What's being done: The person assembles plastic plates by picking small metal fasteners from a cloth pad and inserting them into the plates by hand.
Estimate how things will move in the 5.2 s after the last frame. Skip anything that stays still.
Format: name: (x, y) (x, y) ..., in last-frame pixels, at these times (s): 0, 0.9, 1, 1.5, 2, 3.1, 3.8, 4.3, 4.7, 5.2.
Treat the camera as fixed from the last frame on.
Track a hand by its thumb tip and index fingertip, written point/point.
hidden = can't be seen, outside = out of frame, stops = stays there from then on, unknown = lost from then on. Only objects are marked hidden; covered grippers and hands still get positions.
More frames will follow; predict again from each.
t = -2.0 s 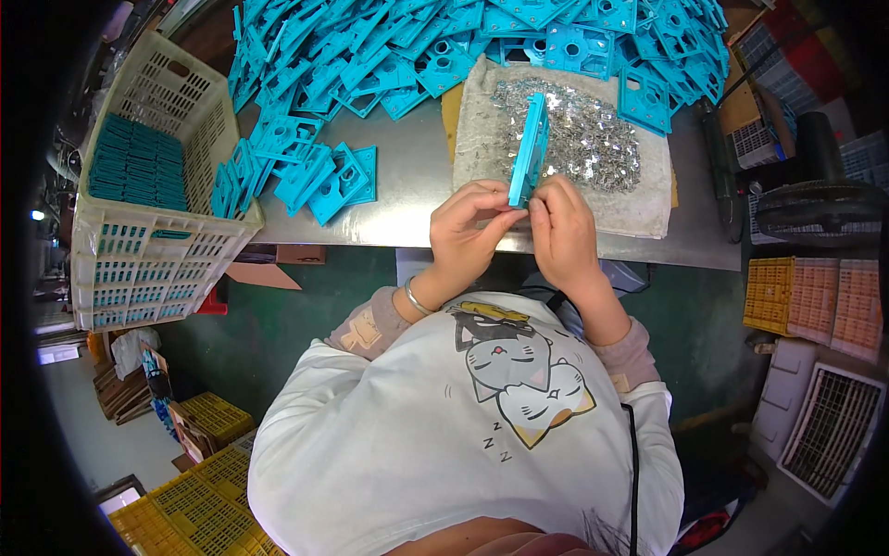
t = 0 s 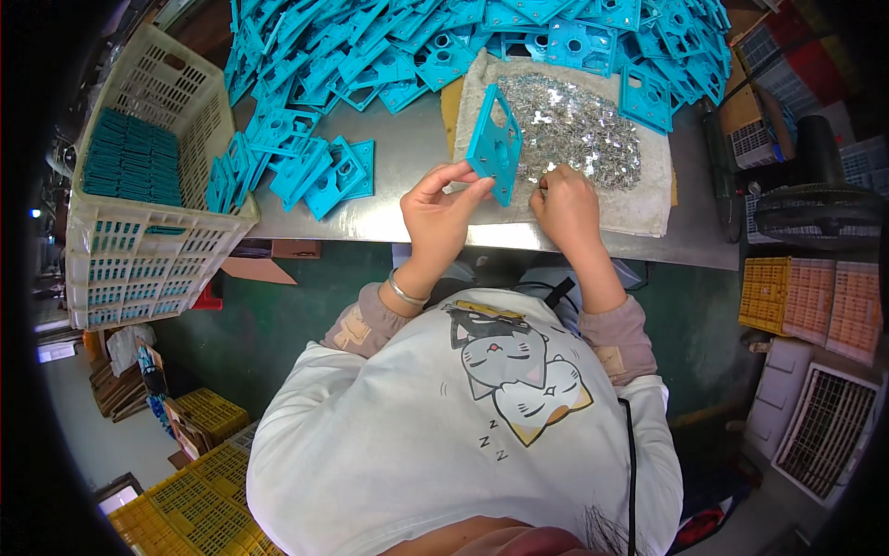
turquoise plastic plate: (496, 145) (499, 145) (499, 145) (525, 151) (532, 154) (537, 155) stops

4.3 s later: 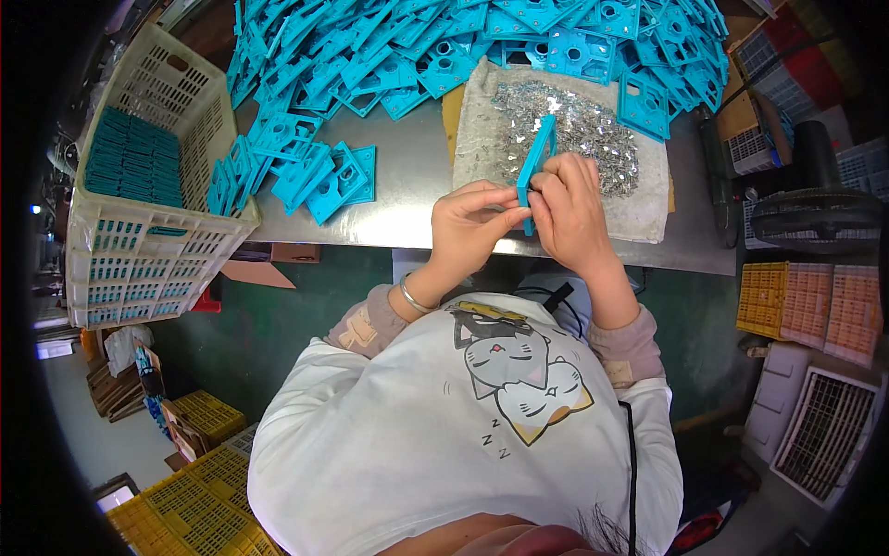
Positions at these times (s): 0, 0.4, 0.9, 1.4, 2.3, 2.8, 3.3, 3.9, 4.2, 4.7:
turquoise plastic plate: (538, 158) (538, 162) (538, 165) (535, 157) (528, 134) outside outside outside hidden hidden
left hand: (524, 216)/(522, 195) (524, 217)/(523, 194) (522, 218)/(521, 195) (523, 216)/(524, 200) (512, 189)/(498, 136) outside (259, 1)/outside outside outside (639, 122)/(650, 93)
right hand: (532, 192)/(541, 190) (535, 196)/(543, 189) (536, 197)/(543, 187) (528, 199)/(535, 194) (551, 187)/(557, 182) (531, 229)/(538, 225) (529, 230)/(537, 225) (531, 230)/(539, 227) (527, 229)/(536, 228) (515, 228)/(525, 227)

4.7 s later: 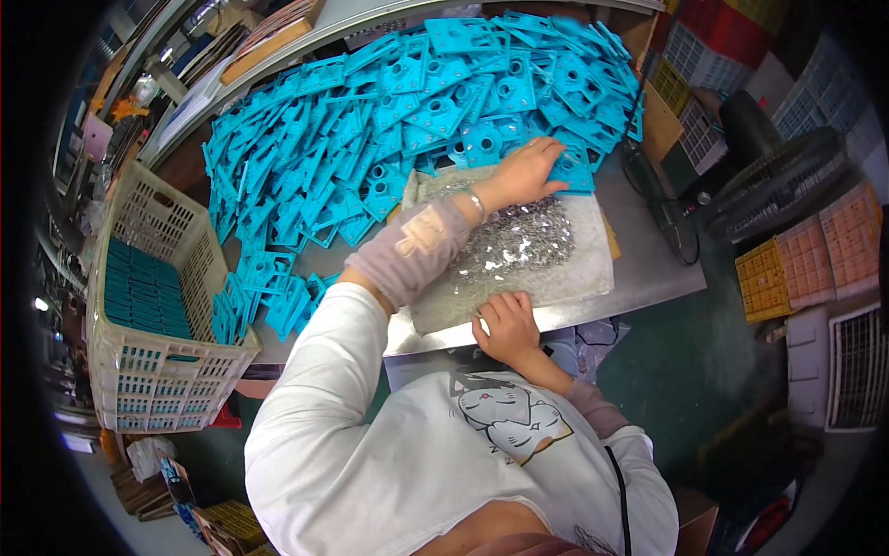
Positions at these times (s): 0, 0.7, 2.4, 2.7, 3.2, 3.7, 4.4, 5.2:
turquoise plastic plate: (568, 167) (545, 230) (440, 260) (434, 262) (452, 265) (454, 260) (451, 258) (442, 248)
left hand: (563, 184)/(566, 152) (526, 272)/(546, 224) (438, 292)/(429, 274) (433, 290)/(423, 274) (441, 290)/(433, 273) (454, 304)/(441, 287) (452, 307)/(439, 289) (448, 292)/(437, 279)
right hand: (475, 318)/(484, 315) (577, 248)/(566, 232) (503, 276)/(506, 274) (504, 275)/(508, 273) (474, 306)/(478, 302) (472, 309)/(476, 303) (473, 309)/(477, 304) (503, 286)/(504, 284)

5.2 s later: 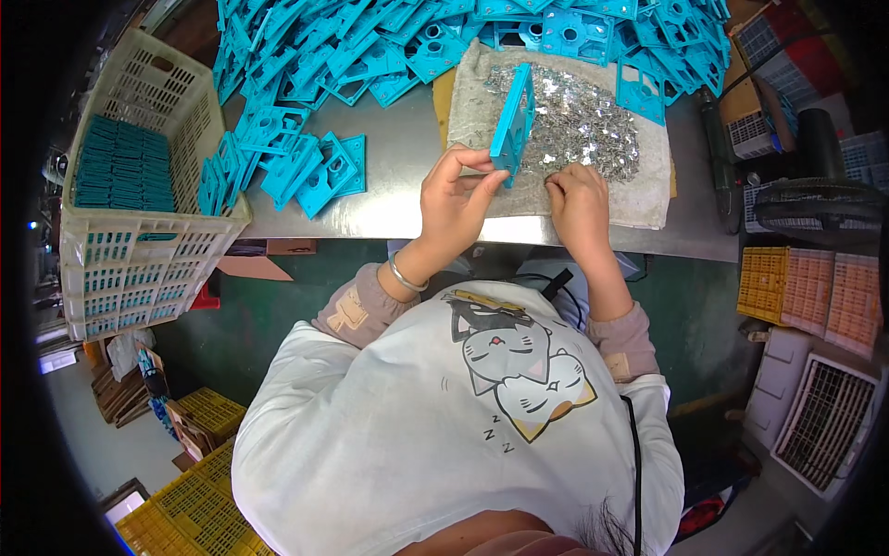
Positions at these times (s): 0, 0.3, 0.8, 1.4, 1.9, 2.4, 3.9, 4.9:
turquoise plastic plate: (513, 124) (508, 123) (509, 133) (525, 130) stops
left hand: (502, 177)/(493, 158) (498, 174)/(489, 158) (496, 174)/(482, 153) (511, 191)/(499, 168) (509, 191)/(496, 168) (510, 194)/(497, 172) (511, 204)/(497, 186) (511, 202)/(494, 182)
right hand: (551, 187)/(552, 185) (552, 190)/(554, 187) (533, 192)/(539, 189) (529, 194)/(536, 189) (526, 197)/(533, 192) (530, 197)/(536, 190) (533, 199)/(537, 190) (533, 199)/(541, 196)

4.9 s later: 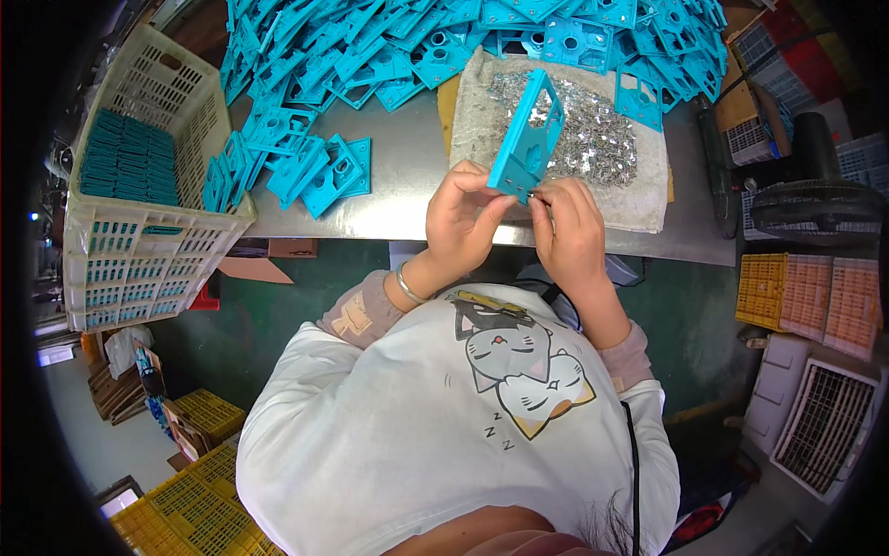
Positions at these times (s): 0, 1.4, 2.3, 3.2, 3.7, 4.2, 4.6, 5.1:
turquoise plastic plate: (528, 136) (526, 133) (529, 132) (532, 141) (522, 125) (549, 126) stops
left hand: (512, 204)/(497, 184) (508, 195)/(494, 178) (514, 199)/(500, 185) (516, 201)/(506, 193) (507, 158)/(496, 143) (530, 179)/(522, 161) (529, 186)/(527, 172) (531, 188)/(524, 172)
right hand: (534, 201)/(542, 198) (536, 199)/(540, 193) (536, 186)/(547, 195) (529, 192)/(534, 192) (557, 182)/(560, 178) (550, 180)/(553, 173) (549, 184)/(553, 177) (550, 184)/(556, 186)

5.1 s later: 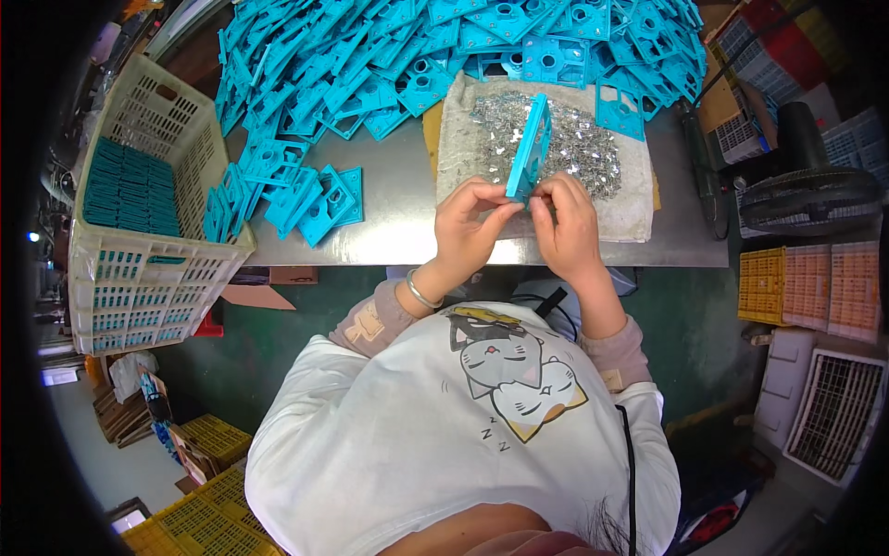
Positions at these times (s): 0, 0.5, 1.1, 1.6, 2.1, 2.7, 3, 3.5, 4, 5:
turquoise plastic plate: (529, 149) (525, 150) (526, 148) (523, 149) (531, 167) (525, 168) (518, 159) (515, 154) (491, 150) (493, 157)
left hand: (514, 208)/(507, 193) (510, 211)/(502, 198) (512, 209)/(506, 193) (509, 209)/(502, 193) (513, 220)/(511, 208) (503, 213)/(495, 193) (504, 216)/(502, 206) (500, 210)/(490, 192) (480, 199)/(473, 180) (483, 204)/(476, 183)
right hand: (533, 202)/(539, 204) (525, 201)/(533, 197) (526, 202)/(534, 210) (528, 205)/(533, 206) (525, 209)/(528, 213) (525, 212)/(528, 206) (522, 203)/(526, 205) (519, 208)/(521, 202) (556, 172)/(555, 169) (541, 210)/(542, 209)

